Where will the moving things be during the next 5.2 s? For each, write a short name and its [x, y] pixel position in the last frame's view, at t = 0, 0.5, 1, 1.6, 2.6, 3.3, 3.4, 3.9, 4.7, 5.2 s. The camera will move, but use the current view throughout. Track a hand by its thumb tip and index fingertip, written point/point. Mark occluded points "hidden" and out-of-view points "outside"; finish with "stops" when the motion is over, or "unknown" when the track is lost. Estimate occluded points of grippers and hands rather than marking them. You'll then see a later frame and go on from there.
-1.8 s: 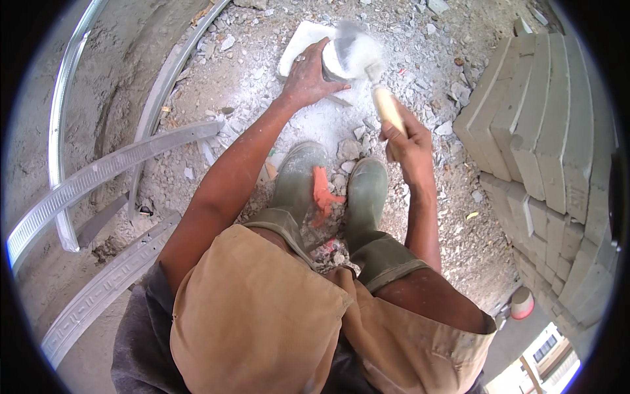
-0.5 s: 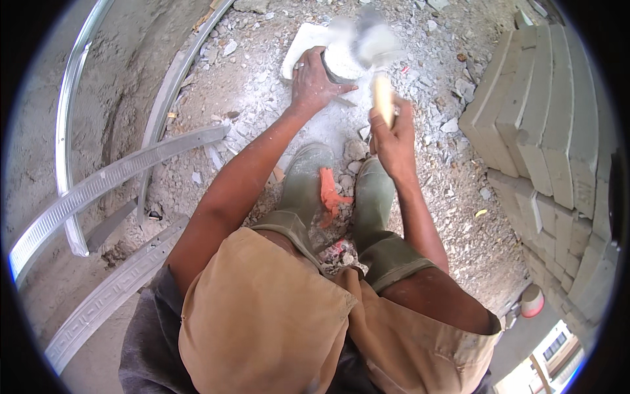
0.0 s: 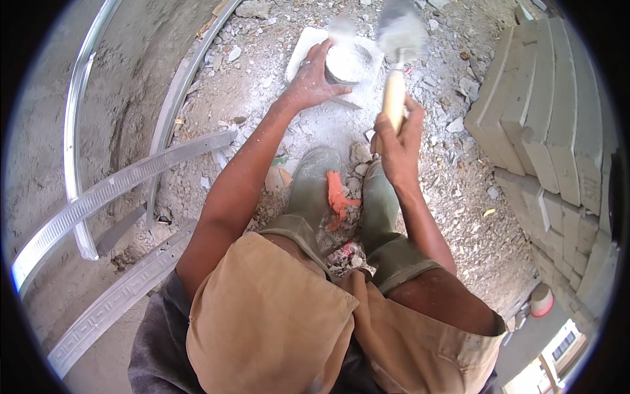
metal trowel with wooden handle: [399, 63] [391, 71] [388, 72] [380, 76] [401, 68] [378, 74] [392, 69] [393, 67] [381, 72] [399, 64]
left hand: [349, 93]/[330, 39] [366, 90]/[327, 48] [355, 92]/[330, 46] [354, 91]/[329, 48] [361, 93]/[324, 45] [352, 89]/[328, 43] [353, 88]/[327, 43] [359, 90]/[322, 46] [350, 88]/[330, 41] [360, 87]/[321, 43]
right hand: [375, 117]/[390, 99] [370, 124]/[385, 105] [375, 124]/[388, 105] [369, 123]/[382, 104] [392, 112]/[401, 97] [388, 116]/[391, 101] [391, 113]/[394, 99] [393, 109]/[397, 97] [382, 113]/[387, 102] [387, 108]/[393, 96]

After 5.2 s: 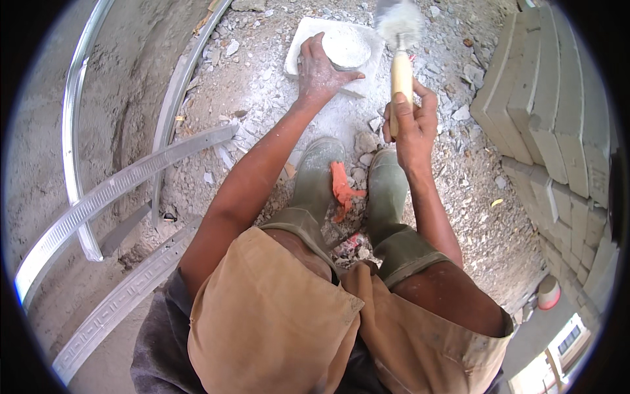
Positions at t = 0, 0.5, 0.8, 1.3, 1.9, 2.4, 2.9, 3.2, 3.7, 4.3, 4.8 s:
metal trowel with wooden handle: [401, 50] [391, 51] [388, 53] [396, 55] [371, 59] [394, 60] [392, 63] [377, 67] [388, 60] [364, 73] [374, 71]
round white cylinder of plaster: [346, 48] [343, 47] [348, 50] [347, 49] [344, 53] [349, 54] [352, 56] [348, 57] [345, 55] [338, 60] [338, 57]
left hand: [362, 76]/[319, 32] [358, 75]/[316, 35] [351, 78]/[320, 35] [344, 78]/[317, 35] [354, 79]/[316, 36] [359, 86]/[324, 33] [357, 88]/[318, 32] [355, 89]/[315, 29] [355, 85]/[310, 26] [353, 84]/[315, 31] [359, 84]/[303, 34]
right hand: [390, 96]/[395, 84] [380, 95]/[386, 81] [370, 97]/[382, 79] [378, 97]/[390, 78] [367, 105]/[381, 79] [380, 106]/[385, 83] [380, 108]/[383, 88] [386, 107]/[392, 85] [384, 108]/[389, 85] [384, 112]/[387, 88] [383, 111]/[383, 89]

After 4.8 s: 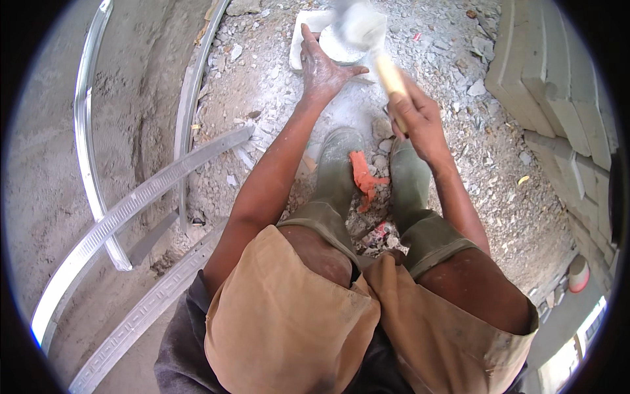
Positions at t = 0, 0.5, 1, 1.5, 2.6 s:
metal trowel with wooden handle: [378, 54] [378, 52] [373, 49] [391, 39] [422, 59]
round white cylinder of plaster: [342, 45] [344, 46] [343, 44] [342, 43] [312, 33]
left hand: [367, 70]/[301, 27] [365, 72]/[305, 27] [362, 71]/[306, 27] [359, 69]/[309, 27] [334, 52]/[292, 19]
right hand: [393, 94]/[390, 71] [392, 92]/[390, 72] [385, 93]/[384, 71] [392, 92]/[393, 66] [428, 113]/[425, 90]

